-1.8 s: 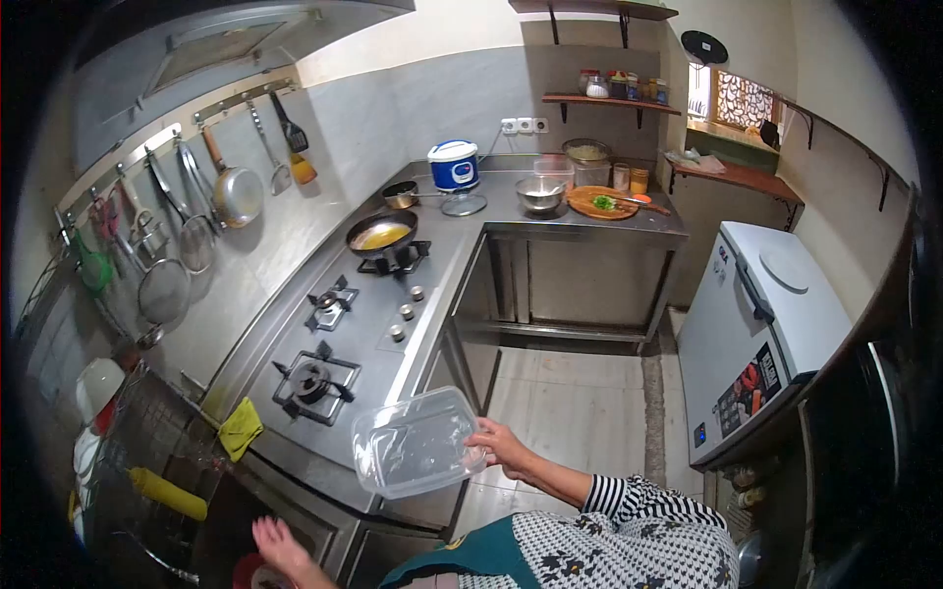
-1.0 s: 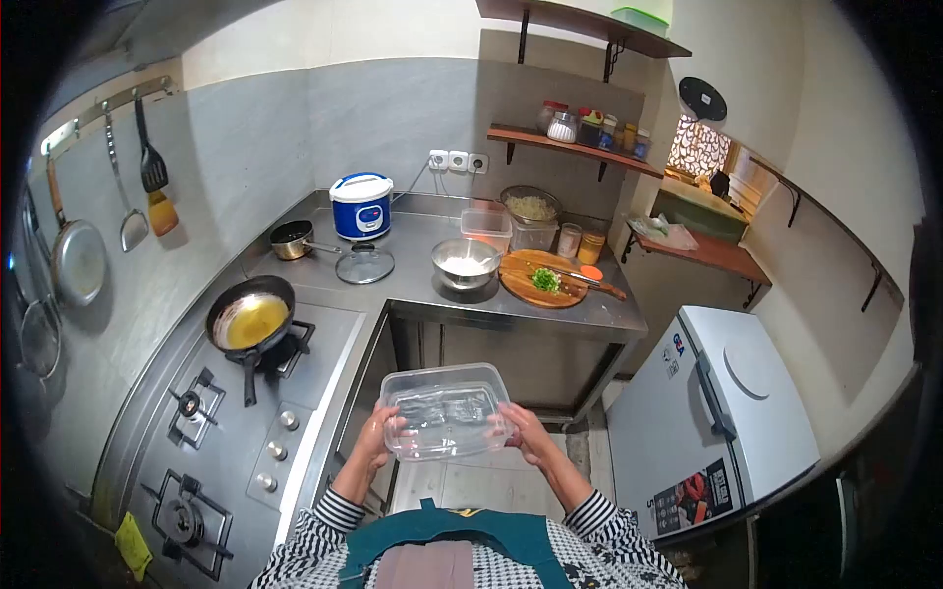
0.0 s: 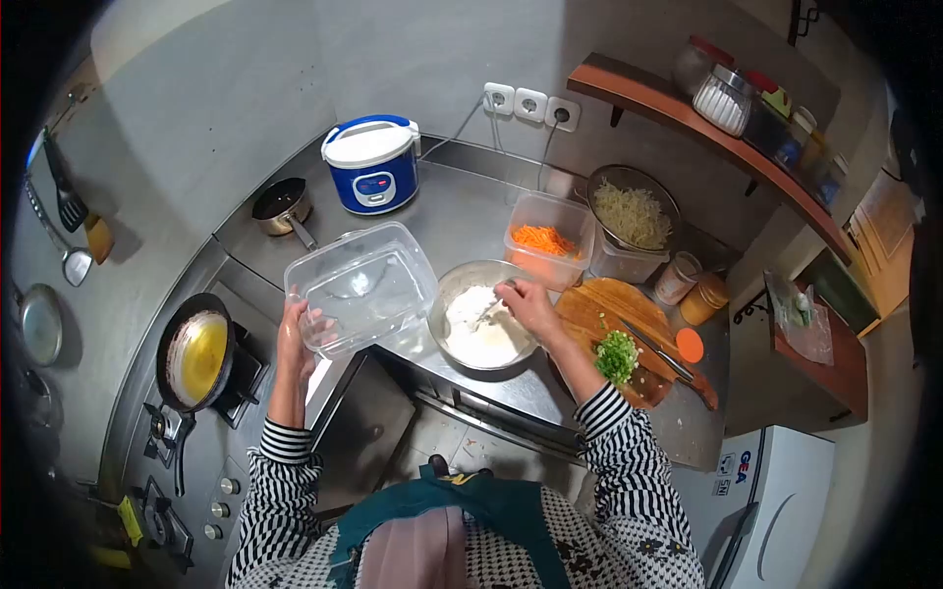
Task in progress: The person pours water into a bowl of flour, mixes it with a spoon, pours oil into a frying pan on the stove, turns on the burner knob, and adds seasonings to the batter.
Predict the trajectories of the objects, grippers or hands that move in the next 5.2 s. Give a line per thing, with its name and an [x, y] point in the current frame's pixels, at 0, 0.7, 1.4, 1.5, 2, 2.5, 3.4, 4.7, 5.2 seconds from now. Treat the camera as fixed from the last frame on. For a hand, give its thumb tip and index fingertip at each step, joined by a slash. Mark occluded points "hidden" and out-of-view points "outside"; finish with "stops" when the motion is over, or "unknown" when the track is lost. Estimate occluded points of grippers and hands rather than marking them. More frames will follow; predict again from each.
shallow clear plastic container: [361, 290] [397, 252] [407, 245] [408, 246] [404, 242] [408, 243] [404, 244] [423, 237] [432, 251]
metal spoon: [488, 308] [509, 303] [525, 303] [513, 309] [484, 345] [486, 327] [517, 308] [491, 334] [506, 319]
left hand: [301, 303]/[295, 287] [343, 245]/[331, 231] [358, 231]/[344, 209] [359, 232]/[345, 209] [354, 227]/[340, 207] [354, 232]/[343, 217] [349, 234]/[340, 222] [390, 252]/[384, 251] [406, 253]/[380, 263]
right hand: [497, 291]/[499, 298] [541, 307]/[535, 308] [539, 307]/[537, 308] [526, 313]/[524, 313] [505, 347]/[504, 347] [499, 332]/[497, 331] [536, 314]/[532, 314] [516, 336]/[515, 335] [532, 314]/[536, 317]

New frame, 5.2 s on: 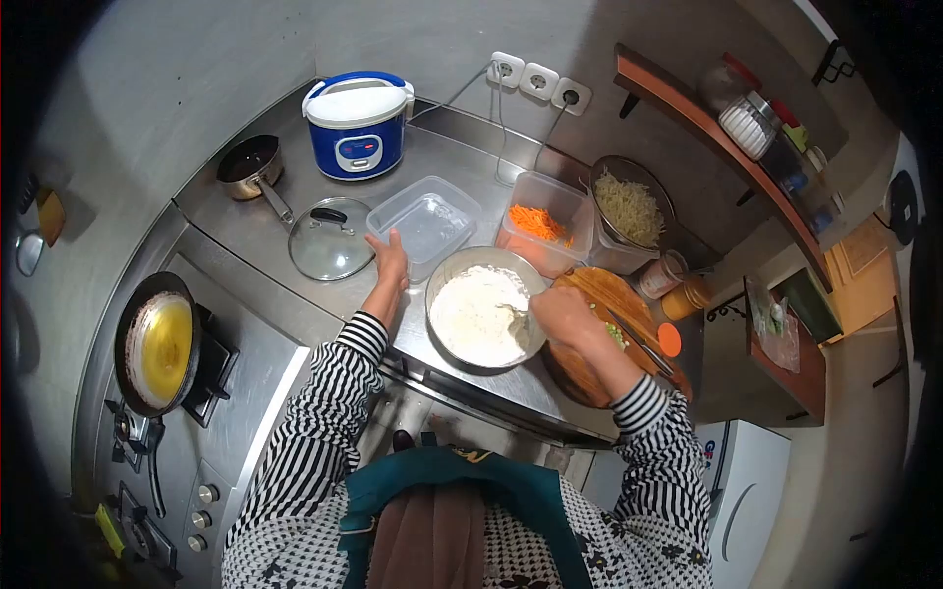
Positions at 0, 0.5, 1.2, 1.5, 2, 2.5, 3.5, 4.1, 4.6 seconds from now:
metal spoon: [514, 312] [496, 304] [497, 306] [504, 343] [512, 341] [517, 331] [504, 321] [545, 339] [487, 314]
left hand: [397, 228]/[364, 236] [439, 270]/[418, 263] [430, 292]/[432, 269] [428, 302]/[433, 268] [429, 305]/[433, 269] [432, 310]/[437, 272] [437, 308]/[443, 273] [437, 305]/[442, 272] [439, 296]/[447, 269]
right hand: [542, 309]/[545, 312] [522, 314]/[522, 312] [525, 318]/[527, 315] [533, 348]/[534, 346] [538, 345]/[540, 344] [542, 337]/[544, 336] [521, 334]/[521, 331] [566, 338]/[568, 334] [509, 328]/[509, 326]

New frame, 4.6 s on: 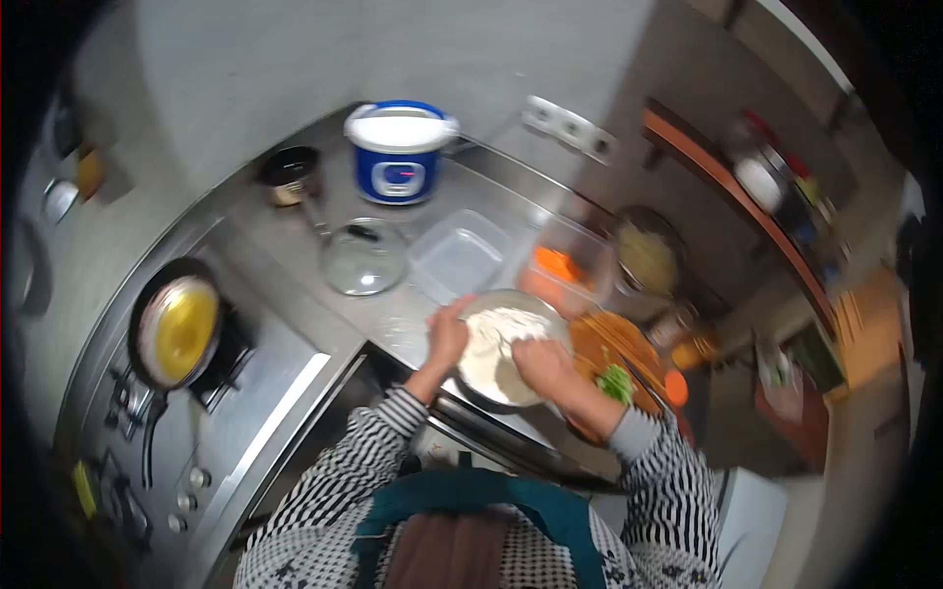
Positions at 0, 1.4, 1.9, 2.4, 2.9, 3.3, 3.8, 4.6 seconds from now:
shallow clear plastic container: [460, 255] [459, 249] [458, 241] [466, 216] [461, 224] [463, 228] [463, 218] [460, 249]
steel mixing bowl: [510, 348] [489, 344] stops
metal spoon: [505, 343] [518, 355] [526, 363] [528, 358] [529, 358] [531, 359] [525, 349] [483, 309]
left hand: [460, 323]/[470, 298] [436, 267]/[408, 252] [418, 248]/[412, 221] [409, 203]/[421, 169] [401, 201]/[427, 157] [403, 203]/[428, 157] [409, 230]/[409, 202] [439, 272]/[414, 254]
right hand: [524, 358]/[525, 356] [551, 375]/[552, 374] [559, 383]/[559, 383] [558, 379]/[559, 378] [561, 379]/[561, 379] [561, 378]/[562, 378] [559, 368]/[559, 368] [529, 318]/[521, 310]

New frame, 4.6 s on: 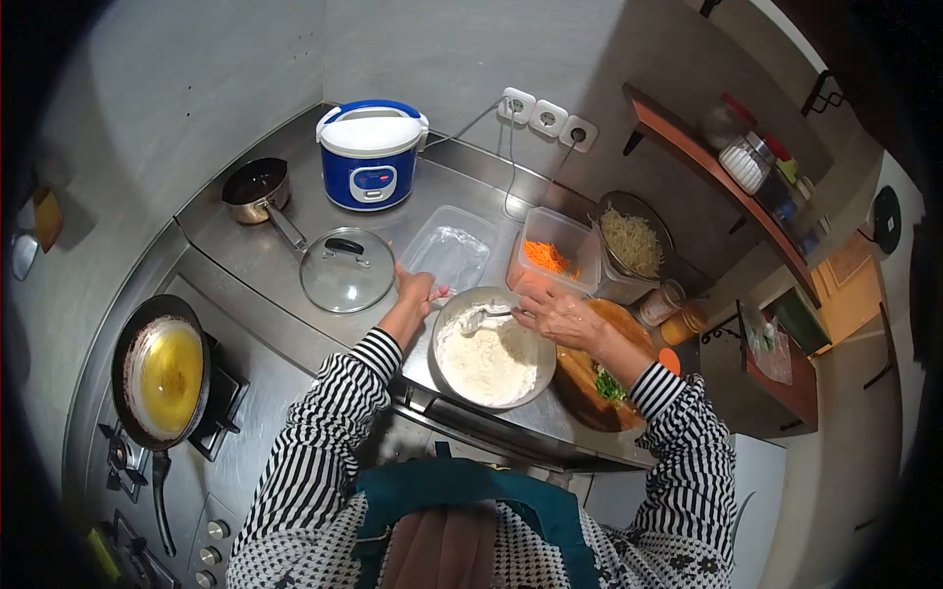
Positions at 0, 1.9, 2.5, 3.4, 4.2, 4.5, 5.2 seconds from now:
metal spoon: [486, 317] hidden hidden [547, 369] stops
small seasoning jar with yellow lid: hidden hidden [821, 221] [781, 191] [813, 206] [854, 179] [560, 326]
left hand: [431, 279]/[401, 263] [442, 338]/[456, 307] [444, 331]/[456, 303] [443, 345]/[427, 316] [465, 408]/[428, 388] [469, 382]/[437, 352] [330, 374]/[312, 343]
right hand: [536, 321]/[526, 313] [513, 372]/[513, 370] [522, 362]/[524, 363] [790, 185]/[787, 177] [808, 193]/[809, 187] [860, 178]/[856, 169] [553, 332]/[559, 302]

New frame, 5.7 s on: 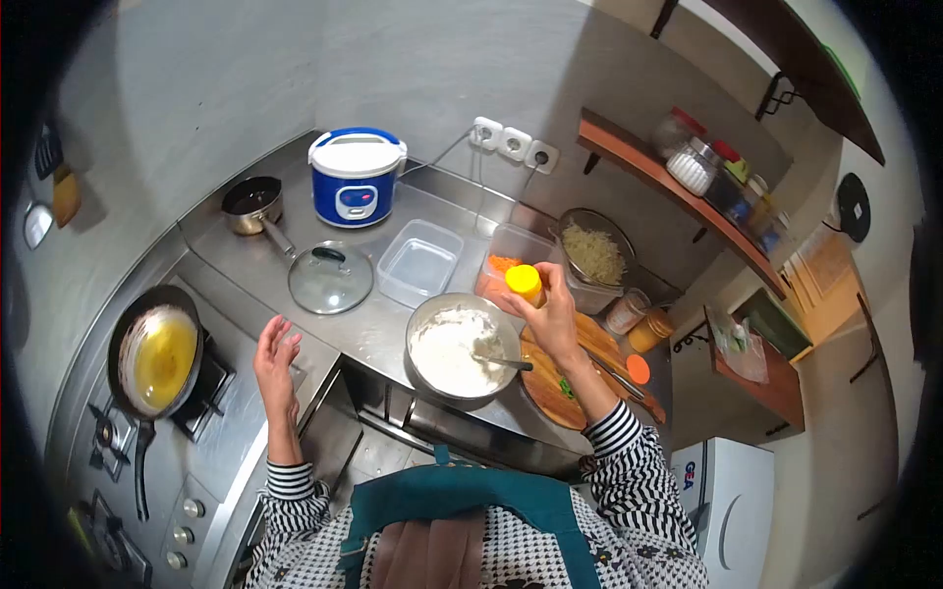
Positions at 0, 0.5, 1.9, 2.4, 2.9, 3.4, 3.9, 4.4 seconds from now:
metal spoon: [505, 362] [505, 362] [505, 362] [473, 351] [474, 324] [488, 348] [493, 389] [511, 373]
small seasoning jar with yellow lid: [525, 286] [517, 291] [767, 207] [731, 194] stops
left hand: [289, 338]/[280, 317] [287, 342]/[277, 321] [413, 328]/[398, 309] [411, 333]/[416, 306] [415, 332]/[421, 306] [417, 330]/[426, 308] stops
right hand: [508, 294]/[532, 271] [507, 304]/[520, 276] [771, 191]/[772, 190] [494, 357]/[495, 355] [499, 329]/[500, 327] [502, 352]/[501, 351] [508, 387]/[508, 387] [525, 375]/[527, 375]

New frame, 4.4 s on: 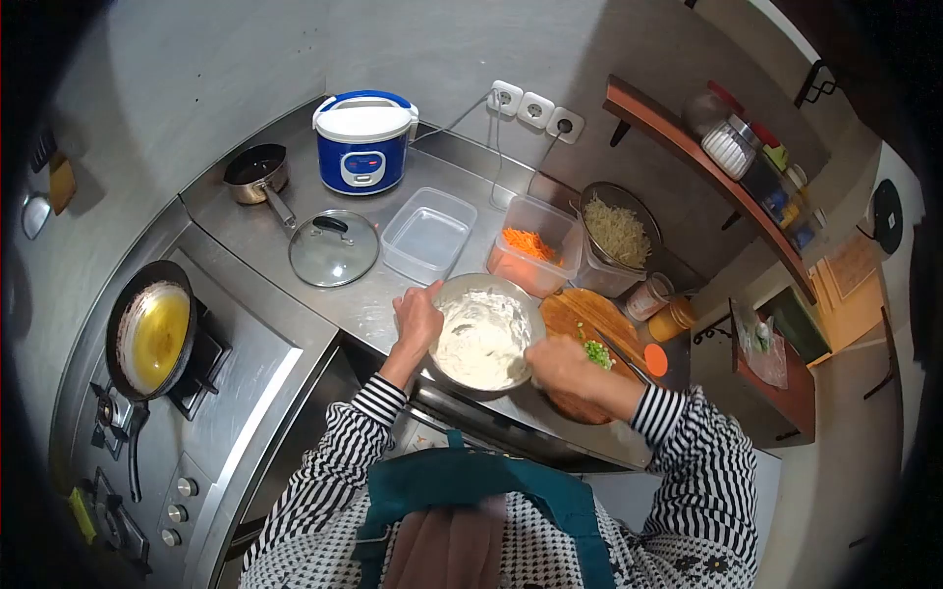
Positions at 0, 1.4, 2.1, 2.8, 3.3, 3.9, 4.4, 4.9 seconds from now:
steel mixing bowl: [485, 333] [480, 328] [474, 324] [469, 325] [475, 327] [469, 326] [466, 324] [469, 318]
metal spoon: [520, 361] [500, 334] [499, 333] [500, 349] [471, 338] [491, 364] [509, 335] [477, 322]
right hand: [535, 364]/[537, 364] [512, 350]/[516, 347] [514, 342]/[517, 340] [511, 351]/[513, 350] [489, 340]/[493, 339] [510, 365]/[512, 359] [521, 338]/[525, 336] [497, 329]/[502, 327]

